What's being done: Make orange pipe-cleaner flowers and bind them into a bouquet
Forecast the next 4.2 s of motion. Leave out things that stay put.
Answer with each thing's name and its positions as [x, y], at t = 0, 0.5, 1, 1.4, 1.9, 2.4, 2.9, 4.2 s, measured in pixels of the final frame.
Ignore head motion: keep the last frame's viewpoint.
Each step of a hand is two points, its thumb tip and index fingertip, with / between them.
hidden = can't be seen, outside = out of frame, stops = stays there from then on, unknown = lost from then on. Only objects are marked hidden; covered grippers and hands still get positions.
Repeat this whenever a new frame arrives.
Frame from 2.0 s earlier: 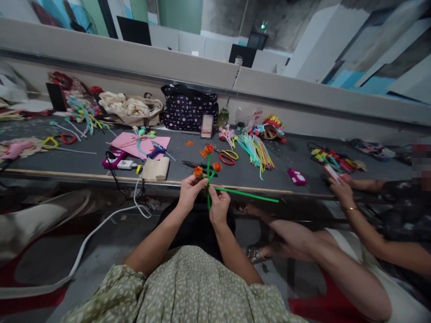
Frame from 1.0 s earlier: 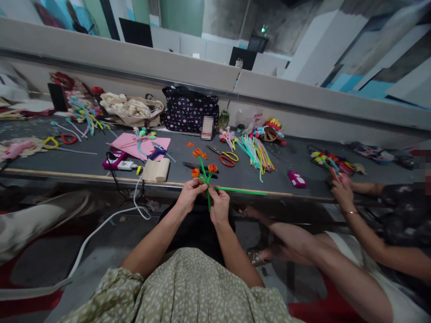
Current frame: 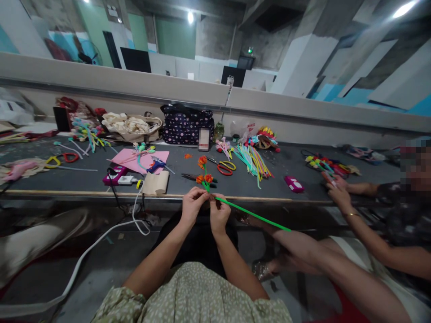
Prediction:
long green pipe cleaner: [253, 214] [228, 247] [249, 215] [237, 198] [244, 203] [248, 216] [243, 201] [223, 246]

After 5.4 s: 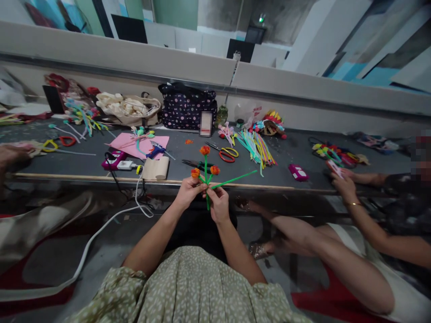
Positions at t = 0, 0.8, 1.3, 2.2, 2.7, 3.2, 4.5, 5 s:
long green pipe cleaner: [234, 179] [248, 186] [248, 191] [241, 184] [251, 204] [246, 207] [250, 199] [238, 185]

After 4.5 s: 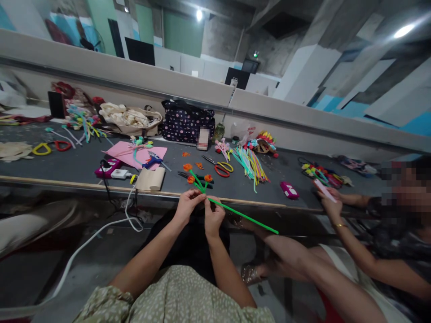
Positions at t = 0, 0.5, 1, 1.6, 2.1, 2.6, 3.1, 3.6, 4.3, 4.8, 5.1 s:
long green pipe cleaner: [244, 215] [233, 201] [230, 197] [205, 238] [238, 205] [223, 193] [241, 214] [239, 208] [221, 191] [238, 201] [240, 202]

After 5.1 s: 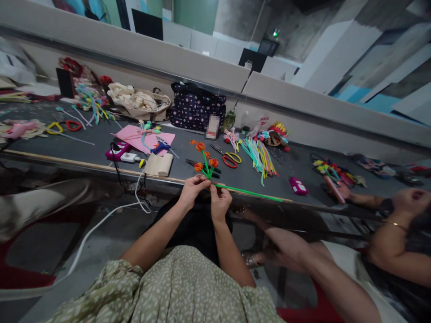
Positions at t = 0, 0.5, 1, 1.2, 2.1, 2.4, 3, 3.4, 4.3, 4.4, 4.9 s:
orange pipe-cleaner flower bouquet: [205, 165] [209, 162] [220, 121] [217, 116] [213, 126] [216, 129] [214, 128] [218, 124] [218, 121] [216, 122] [214, 126]
long green pipe cleaner: [249, 193] [237, 179] [254, 144] [252, 136] [239, 136] [239, 137] [238, 137] [244, 133] [241, 132] [236, 131] [234, 134]
left hand: [210, 182]/[208, 183] [212, 176]/[209, 178] [222, 131]/[218, 134] [223, 125]/[220, 128] [220, 132]/[216, 136] [219, 132]/[216, 136] [218, 134]/[215, 136] [220, 131]/[217, 133] [220, 131]/[217, 134] [219, 131]/[216, 134] [217, 135]/[216, 136]
right hand: [213, 185]/[211, 185] [212, 178]/[212, 178] [222, 137]/[220, 139] [223, 131]/[221, 133] [220, 137]/[219, 139] stops

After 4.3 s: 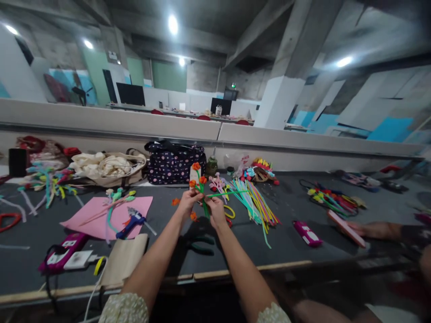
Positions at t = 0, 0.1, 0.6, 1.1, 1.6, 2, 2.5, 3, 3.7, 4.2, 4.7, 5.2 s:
orange pipe-cleaner flower bouquet: [199, 184] [198, 184] [196, 186] [196, 187] [197, 188] [197, 187] [204, 216] [202, 268] [201, 254] [207, 270] [202, 273] [196, 260]
long green pipe cleaner: [228, 193] [222, 191] [221, 191] [222, 191] [222, 193] [222, 193] [252, 240] [257, 289] [252, 275] [255, 289] [261, 300] [249, 282]
left hand: [204, 196]/[201, 198] [203, 194]/[201, 196] [202, 196]/[201, 196] [203, 198]/[201, 197] [201, 198]/[199, 198] [202, 197]/[199, 198] [209, 242]/[203, 242] outside/[199, 297] [208, 295]/[204, 283] [213, 311]/[209, 300] outside/[209, 309] [205, 300]/[200, 290]
right hand: [205, 198]/[204, 198] [203, 196]/[203, 197] [205, 197]/[204, 197] [204, 198]/[204, 198] [203, 199]/[203, 199] [204, 198]/[204, 199] [213, 245]/[212, 243] [212, 299]/[210, 295] [212, 283]/[212, 281] [215, 300]/[215, 296] [216, 310]/[215, 305] [208, 292]/[207, 287]

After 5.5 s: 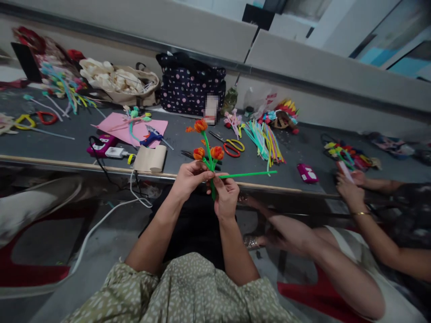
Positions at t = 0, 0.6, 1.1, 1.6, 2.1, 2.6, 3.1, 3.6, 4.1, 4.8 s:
orange pipe-cleaner flower bouquet: [209, 156] [213, 156] [213, 141] [215, 114] [207, 108] [205, 114] [211, 116] [217, 113] [206, 116] [206, 117]
long green pipe cleaner: [246, 174] [246, 175] [259, 189] [245, 131] [240, 120] [239, 126] [231, 122] [243, 133] [228, 149] [239, 137]
left hand: [214, 176]/[209, 176] [217, 177]/[213, 177] [221, 159]/[216, 161] [221, 126]/[219, 130] [216, 119]/[214, 121] [214, 123]/[212, 126] stops
right hand: [216, 178]/[215, 179] [219, 178]/[218, 178] [221, 164]/[219, 164] [222, 131]/[221, 133] [218, 122]/[218, 124] [216, 126]/[215, 128] [214, 126]/[214, 128] [219, 125]/[219, 127] [216, 130]/[214, 130] [215, 128]/[215, 129]

